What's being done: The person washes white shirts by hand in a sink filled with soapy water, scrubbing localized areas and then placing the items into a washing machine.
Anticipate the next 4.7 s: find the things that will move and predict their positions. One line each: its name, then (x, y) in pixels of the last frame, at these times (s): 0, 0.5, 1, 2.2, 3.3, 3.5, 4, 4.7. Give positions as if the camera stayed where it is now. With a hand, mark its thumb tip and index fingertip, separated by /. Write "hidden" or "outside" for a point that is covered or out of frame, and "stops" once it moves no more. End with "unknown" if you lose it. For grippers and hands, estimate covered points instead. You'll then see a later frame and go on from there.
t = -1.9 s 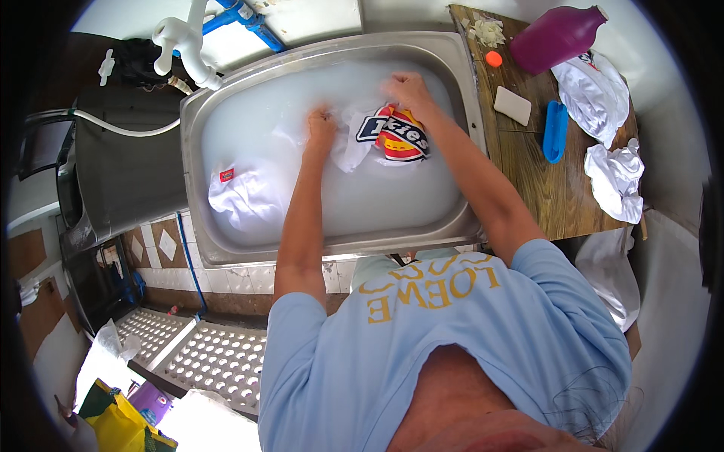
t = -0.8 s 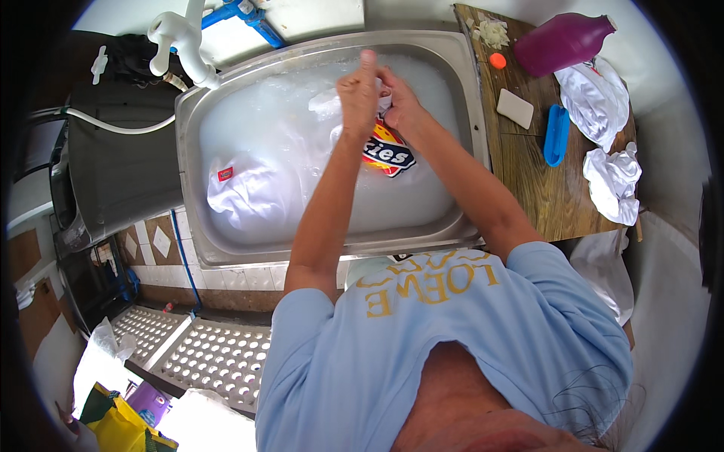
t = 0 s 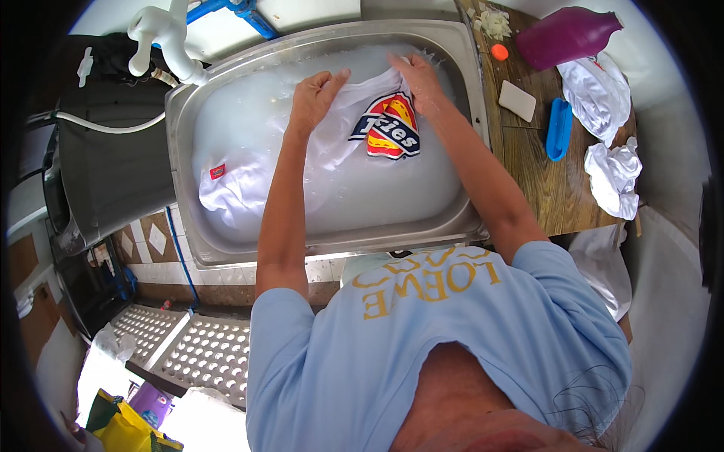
white Dickies logo shirt: (373, 122) (363, 120) (367, 149) (373, 154) (345, 139) (339, 137) (348, 122) (353, 120)
left hand: (345, 81)/(332, 92) (330, 72)/(342, 73) (369, 61)/(360, 79) (419, 100)/(417, 113) (286, 146)/(273, 157) (272, 155)/(263, 160) (260, 106)/(265, 102) (254, 88)/(254, 84)
right hand: (389, 56)/(392, 67) (389, 53)/(379, 57) (364, 71)/(349, 77) (377, 66)/(375, 86) (359, 109)/(364, 89) (367, 117)/(367, 93) (426, 59)/(425, 60) (475, 58)/(461, 58)

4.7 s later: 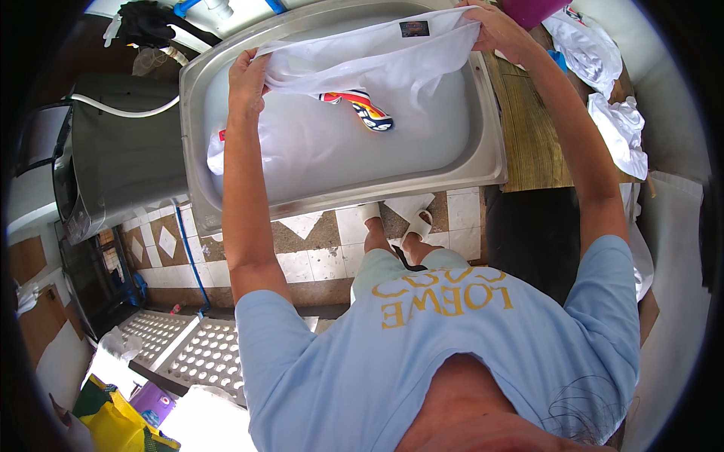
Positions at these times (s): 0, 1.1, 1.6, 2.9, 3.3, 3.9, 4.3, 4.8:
white Dickies logo shirt: (362, 77) (394, 62) (398, 53) hidden (365, 85) (350, 88) (347, 85) (353, 87)
left hand: (268, 51)/(268, 50) (304, 37)/(301, 38) (286, 28)/(294, 39) unknown
right hand: (468, 16)/(457, 19) outside outside unknown

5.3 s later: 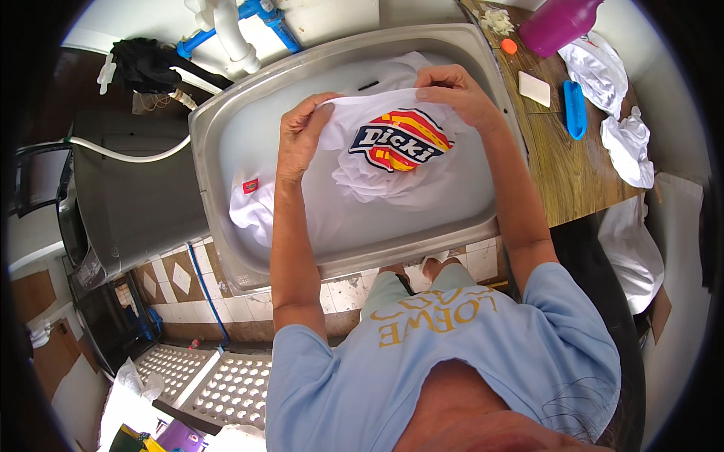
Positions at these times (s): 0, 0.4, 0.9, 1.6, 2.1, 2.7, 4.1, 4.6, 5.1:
white Dickies logo shirt: (394, 138) (405, 142) (406, 141) (398, 168) (406, 156) (411, 156) (410, 153) (417, 155) (422, 155)
left hand: (338, 107)/(341, 101) (375, 103)/(364, 100) (377, 56)/(395, 76) (403, 73)/(395, 92) (364, 97)/(350, 123) (386, 101)/(398, 104) (382, 105)/(391, 109) (380, 111)/(389, 118) (379, 110)/(388, 109)
right hand: (419, 94)/(424, 99) (423, 97)/(430, 91) (411, 77)/(402, 77) (395, 79)/(379, 90) (436, 62)/(431, 95) (415, 75)/(417, 91) unknown

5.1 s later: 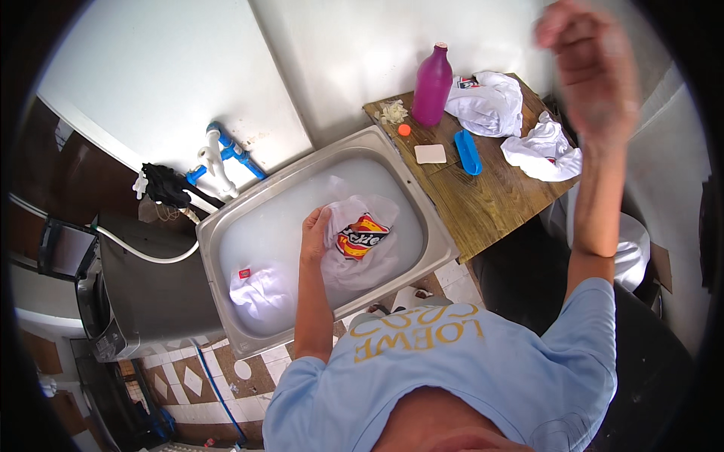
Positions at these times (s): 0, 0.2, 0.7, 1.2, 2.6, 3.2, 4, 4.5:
white Dickies logo shirt: (362, 237) (359, 239) (361, 238) (363, 236) (359, 238) (342, 237) (352, 249) (356, 237)
pale soap bar: (430, 154) (430, 154) (430, 140) (370, 187) hidden (416, 150) stops
left hand: (323, 212)/(330, 210) (327, 212)/(334, 208) (322, 212)/(329, 204) (325, 212)/(333, 205) (325, 214)/(330, 206) (299, 206)/(302, 212) (354, 181)/(351, 190) (337, 202)/(321, 210)
right hand: (495, 66)/(471, 52) (423, 160)/(416, 136) (426, 145)/(421, 129) (357, 178)/(353, 177) (401, 152)/(401, 147) (344, 188)/(343, 190) (351, 179)/(338, 184) (357, 174)/(368, 184)

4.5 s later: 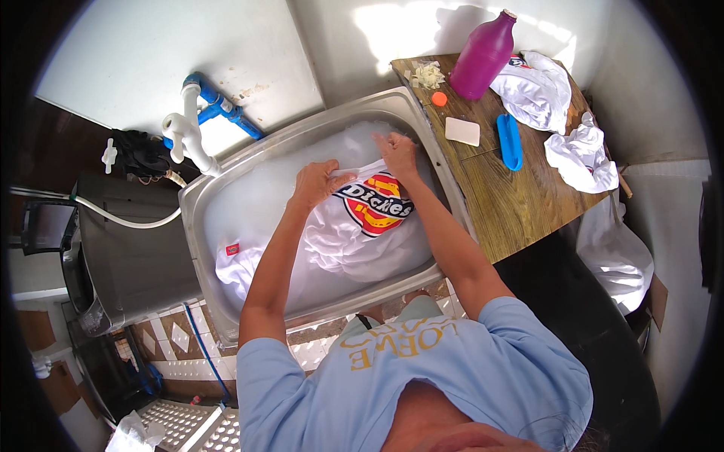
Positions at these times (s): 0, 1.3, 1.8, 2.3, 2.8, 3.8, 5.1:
white Dickies logo shirt: (364, 212) (375, 212) (344, 218) (373, 228) (361, 222) (363, 232) (358, 216)
left hand: (346, 170)/(327, 176) (352, 169)/(339, 175) (413, 174)/(404, 181) (353, 139)/(347, 160) (312, 158)/(310, 181) (360, 143)/(352, 160) (285, 166)/(300, 165)
right hand: (374, 138)/(385, 151) (374, 139)/(379, 153) (370, 149)/(363, 157) (372, 142)/(360, 157) (384, 131)/(385, 155) (358, 146)/(343, 153) (377, 136)/(375, 143)

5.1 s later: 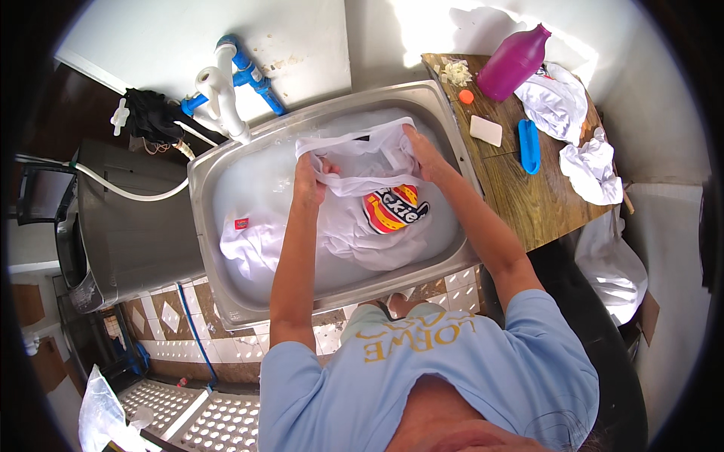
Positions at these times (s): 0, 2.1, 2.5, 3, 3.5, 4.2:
white Dickies logo shirt: (376, 203) (412, 242) (378, 220) (380, 210) (376, 208) (348, 204)

